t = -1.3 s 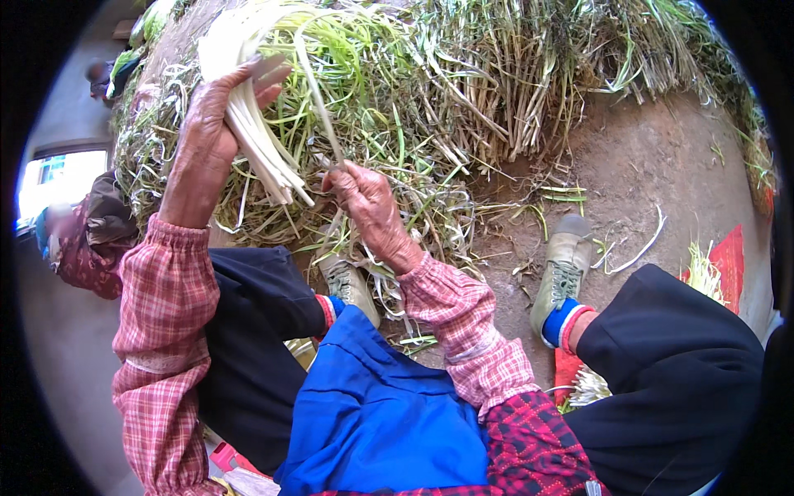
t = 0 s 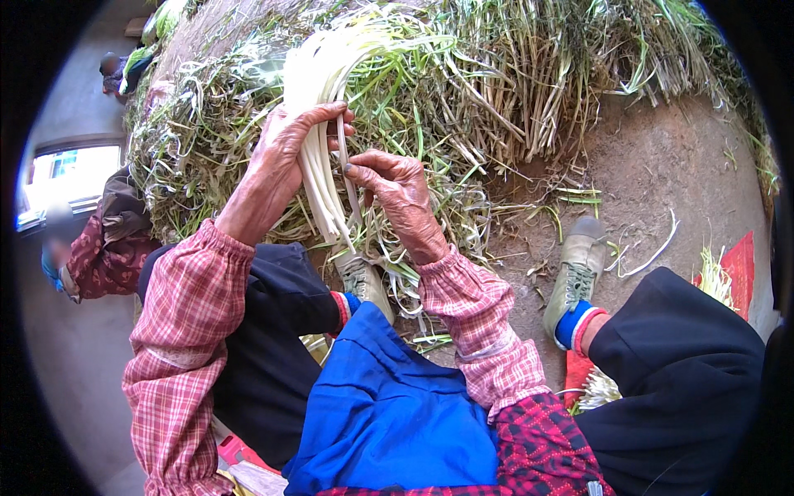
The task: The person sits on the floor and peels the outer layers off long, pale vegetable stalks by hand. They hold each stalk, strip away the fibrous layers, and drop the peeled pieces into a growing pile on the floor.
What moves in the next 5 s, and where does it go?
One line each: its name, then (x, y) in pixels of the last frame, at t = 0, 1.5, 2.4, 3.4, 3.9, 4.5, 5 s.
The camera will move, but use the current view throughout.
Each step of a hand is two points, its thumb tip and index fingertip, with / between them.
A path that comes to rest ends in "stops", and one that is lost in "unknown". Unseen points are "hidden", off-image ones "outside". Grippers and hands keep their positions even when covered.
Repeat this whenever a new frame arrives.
bundle of peeled pale stalks: (310, 112) (159, 65) (247, 86) (280, 107) (298, 110) (320, 113) (278, 103)
single pale leafy stalk: hidden (464, 86) (441, 61) (338, 120) (321, 133) (356, 147) (324, 132)
left hand: (340, 104)/(342, 105) (170, 58)/(179, 41) (256, 64)/(274, 60) (307, 94)/(313, 89) (321, 106)/(318, 101) (343, 123)/(336, 119) (307, 93)/(307, 89)
right hand: (349, 172)/(344, 170) (473, 106)/(484, 99) (444, 58)/(436, 51) (350, 184)/(350, 149) (346, 198)/(338, 176) (390, 129)/(380, 129) (389, 144)/(376, 152)

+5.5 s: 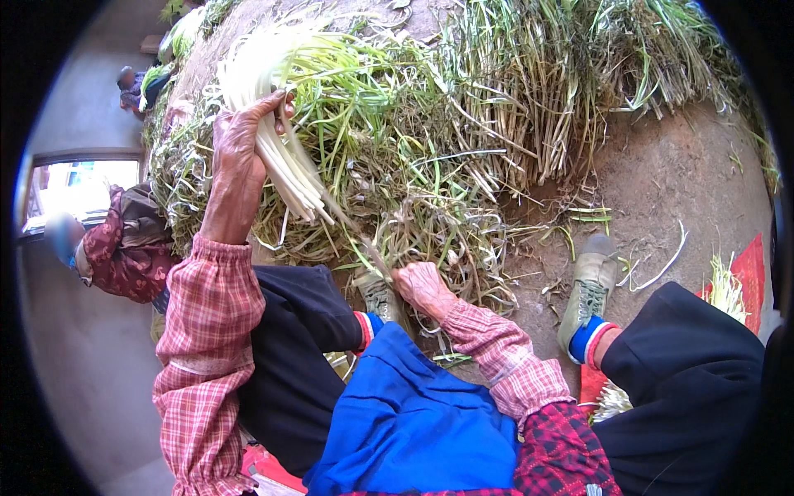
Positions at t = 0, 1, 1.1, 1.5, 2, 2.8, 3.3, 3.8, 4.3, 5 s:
bundle of peeled pale stalks: (258, 109) (313, 122) (288, 116) (332, 140) (340, 146) (332, 135) (280, 114) (316, 127) (343, 147) (217, 98)
single pale leafy stalk: (298, 151) (350, 154) (375, 158) (369, 168) (363, 180) (371, 169) (324, 146) (352, 160) (377, 172) hidden
left hand: (281, 94)/(280, 86) (331, 116)/(332, 106) (311, 113)/(310, 101) (360, 139)/(360, 129) (369, 149)/(371, 143) (358, 140)/(360, 135) (303, 101)/(305, 94) (341, 116)/(346, 112) (368, 145)/(371, 139) (235, 89)/(238, 80)
right hand: (402, 278)/(407, 282) (365, 211)/(358, 219) (377, 199)/(369, 208) (368, 197)/(365, 202) (388, 166)/(366, 177) (417, 156)/(408, 162) (380, 230)/(387, 238) (382, 182)/(375, 179) (379, 170)/(368, 170) (454, 160)/(458, 149)

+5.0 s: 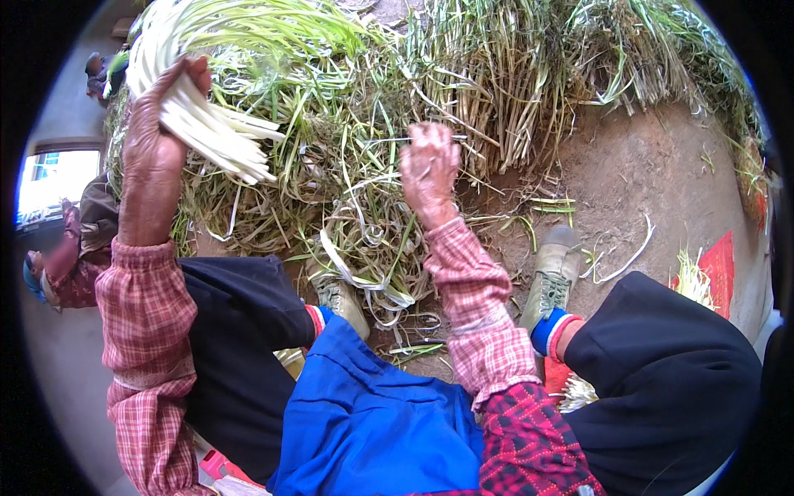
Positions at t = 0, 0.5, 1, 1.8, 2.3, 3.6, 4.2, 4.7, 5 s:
bundle of peeled pale stalks: (161, 81) (201, 109) (245, 123) (291, 135) (296, 136) (289, 137) (246, 133) (298, 151) (296, 145)
single pale leafy stalk: hidden (412, 100) (325, 149) (322, 158) (322, 161) (329, 154) (311, 174) (329, 168) (325, 167)
left hand: (179, 70)/(185, 61) (209, 79)/(221, 72) (268, 108)/(274, 104) (326, 130)/(325, 129) (327, 137)/(324, 136) (315, 128)/(317, 128) (263, 127)/(262, 117) (329, 151)/(322, 139) (325, 153)/(318, 144)
right hand: (407, 146)/(412, 134) (425, 117)/(430, 116) (329, 202)/(326, 203) (349, 134)/(340, 135) (349, 142)/(345, 136) (378, 141)/(377, 139) (438, 141)/(438, 138) (357, 144)/(359, 140) (356, 149)/(358, 147)

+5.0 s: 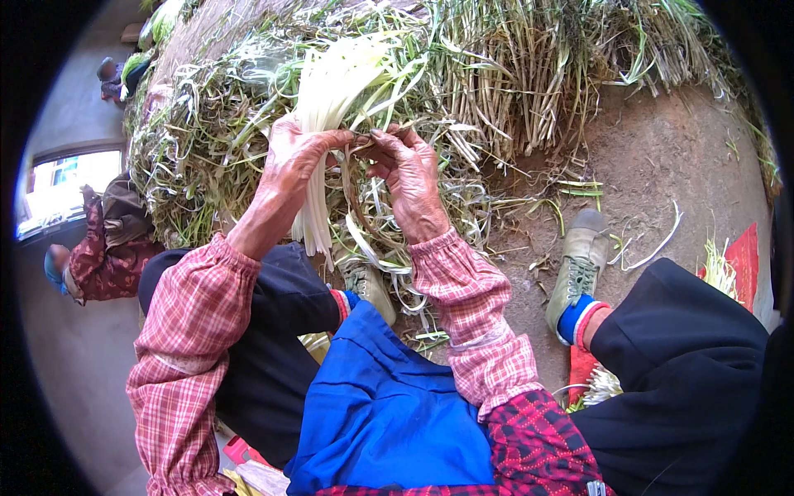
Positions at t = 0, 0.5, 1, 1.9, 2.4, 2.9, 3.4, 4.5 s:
bundle of peeled pale stalks: (316, 130) (293, 123) (228, 96) (241, 97) (279, 113) (200, 86) (185, 93) (302, 124)
single pale leafy stalk: (347, 151) (339, 142) (285, 137) (284, 121) (305, 125) hidden hidden hidden
single pale leafy stalk: hidden hidden hidden hidden hidden (445, 96) (416, 103) (339, 137)
left hand: (346, 137)/(340, 128) (322, 109)/(322, 103) (250, 78)/(254, 77) (256, 75)/(267, 70) (302, 102)/(304, 99) (214, 64)/(219, 59) (193, 70)/(202, 61) (334, 122)/(338, 114)
right hand: (379, 133)/(381, 130) (393, 144)/(375, 154) (367, 225)/(380, 232) (350, 161)/(357, 146) (327, 149)/(322, 172) (441, 126)/(451, 125) (423, 124)/(425, 128) (322, 222)/(319, 209)

